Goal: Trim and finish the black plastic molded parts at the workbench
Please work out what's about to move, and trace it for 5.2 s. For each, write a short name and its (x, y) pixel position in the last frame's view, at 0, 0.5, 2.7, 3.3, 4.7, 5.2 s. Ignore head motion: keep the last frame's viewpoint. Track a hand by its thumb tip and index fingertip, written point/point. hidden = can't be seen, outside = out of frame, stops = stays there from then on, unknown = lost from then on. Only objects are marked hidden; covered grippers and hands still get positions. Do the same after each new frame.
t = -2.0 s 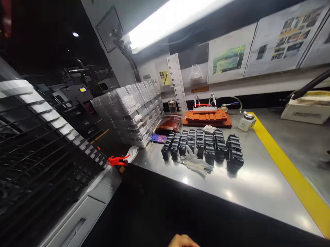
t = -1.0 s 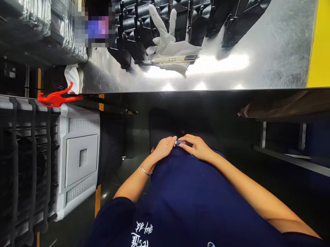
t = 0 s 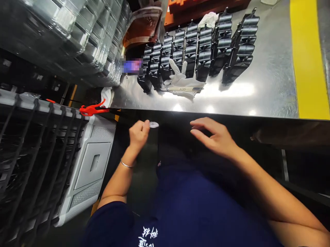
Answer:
white work glove: (181, 82) (181, 82) (181, 82) (177, 88) (173, 112) (183, 155)
small shiny blade case: (154, 125) (114, 95) (107, 95) stops
left hand: (148, 122)/(145, 132) (111, 91)/(110, 94) unknown
right hand: (193, 132)/(189, 126) (209, 99)/(205, 100) (207, 100)/(205, 98) (185, 96)/(184, 96) (175, 108)/(169, 108) (179, 126)/(177, 128)

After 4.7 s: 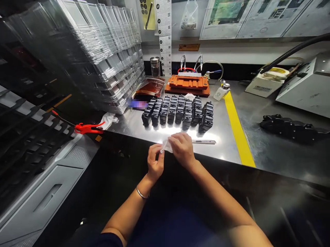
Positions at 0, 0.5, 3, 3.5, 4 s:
red air blow gun: (88, 128) (88, 128) (145, 168) (188, 181) outside
white work glove: (167, 145) (170, 186) (126, 119) stops
left hand: (162, 152)/(163, 150) (169, 177)/(167, 175) (140, 172)/(143, 167) (184, 176)/(185, 173) (196, 164)/(204, 160)
right hand: (170, 143)/(165, 142) (171, 158)/(168, 159) (181, 182)/(181, 185) (173, 175)/(174, 164) (286, 178)/(283, 169)

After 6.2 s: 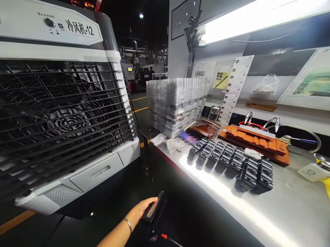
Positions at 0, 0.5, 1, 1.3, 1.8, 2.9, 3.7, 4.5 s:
red air blow gun: hidden hidden outside (214, 246) outside outside outside outside
black plastic molded part: (155, 208) (167, 199) (162, 197) (163, 205) (166, 205) (164, 213) (320, 221) (320, 221)
black plastic molded part: (265, 176) (265, 176) (265, 176) (265, 176) (265, 176) (265, 176) (264, 185) (158, 211)
left hand: (159, 198)/(159, 208) (166, 206)/(167, 195) (165, 187)/(164, 190) (166, 191)/(167, 198) (172, 192)/(170, 191) (182, 210)/(177, 209) (296, 196)/(283, 181) (166, 205)/(164, 210)

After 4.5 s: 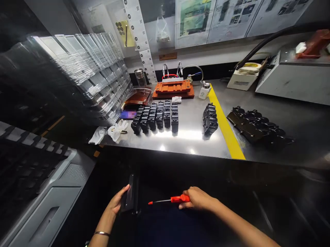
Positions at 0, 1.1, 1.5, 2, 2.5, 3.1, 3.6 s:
red air blow gun: (180, 199) (182, 188) (187, 195) (187, 199) (184, 192) (180, 197) (184, 183)
black plastic molded part: (131, 194) (135, 175) (144, 171) (162, 167) (131, 185) (143, 178) (146, 183)
left hand: (133, 186)/(134, 190) (135, 182)/(133, 174) (143, 179)/(141, 170) (159, 180)/(156, 168) (133, 179)/(135, 182) (146, 167)/(142, 166) (149, 174)/(145, 171)
right hand: (179, 206)/(187, 203) (178, 193)/(188, 196) (182, 202)/(191, 203) (186, 200)/(187, 202) (183, 200)/(190, 201) (177, 200)/(186, 203) (179, 187)/(187, 192)

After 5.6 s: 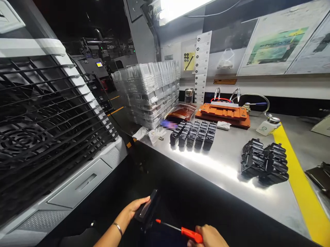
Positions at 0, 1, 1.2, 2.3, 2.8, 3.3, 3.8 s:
red air blow gun: (191, 235) (197, 224) (196, 233) (195, 221) (194, 234) (207, 234) (217, 245)
black plastic molded part: (148, 209) (154, 194) (146, 191) (160, 197) (152, 198) (189, 178) (231, 155)
left hand: (150, 196)/(150, 204) (150, 200)/(153, 192) (150, 182)/(150, 185) (165, 194)/(164, 186) (155, 185)/(156, 192) unknown
right hand: (189, 239)/(199, 246) (190, 226)/(202, 239) (188, 233)/(200, 245) (190, 219)/(199, 230) (189, 241)/outside (203, 238)/(208, 245) outside/(213, 246)

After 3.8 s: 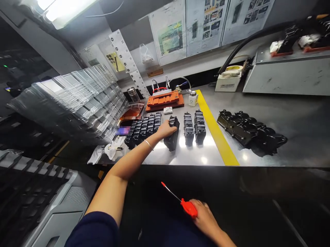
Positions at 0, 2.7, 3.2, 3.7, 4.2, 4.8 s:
red air blow gun: (189, 208) (170, 207) (165, 215) (164, 218) (169, 198) (173, 219)
black plastic molded part: (157, 122) (130, 208) (135, 204) (138, 203) (137, 204) (125, 214)
left hand: (176, 131)/(171, 124) (127, 217)/(126, 207) (132, 194)/(132, 191) (136, 195)/(134, 191) (137, 199)/(136, 193) (130, 199)/(131, 205)
right hand: (192, 212)/(187, 211) (163, 213)/(176, 215) (160, 221)/(171, 221) (159, 224)/(171, 222) (164, 202)/(175, 205) (169, 225)/(180, 223)

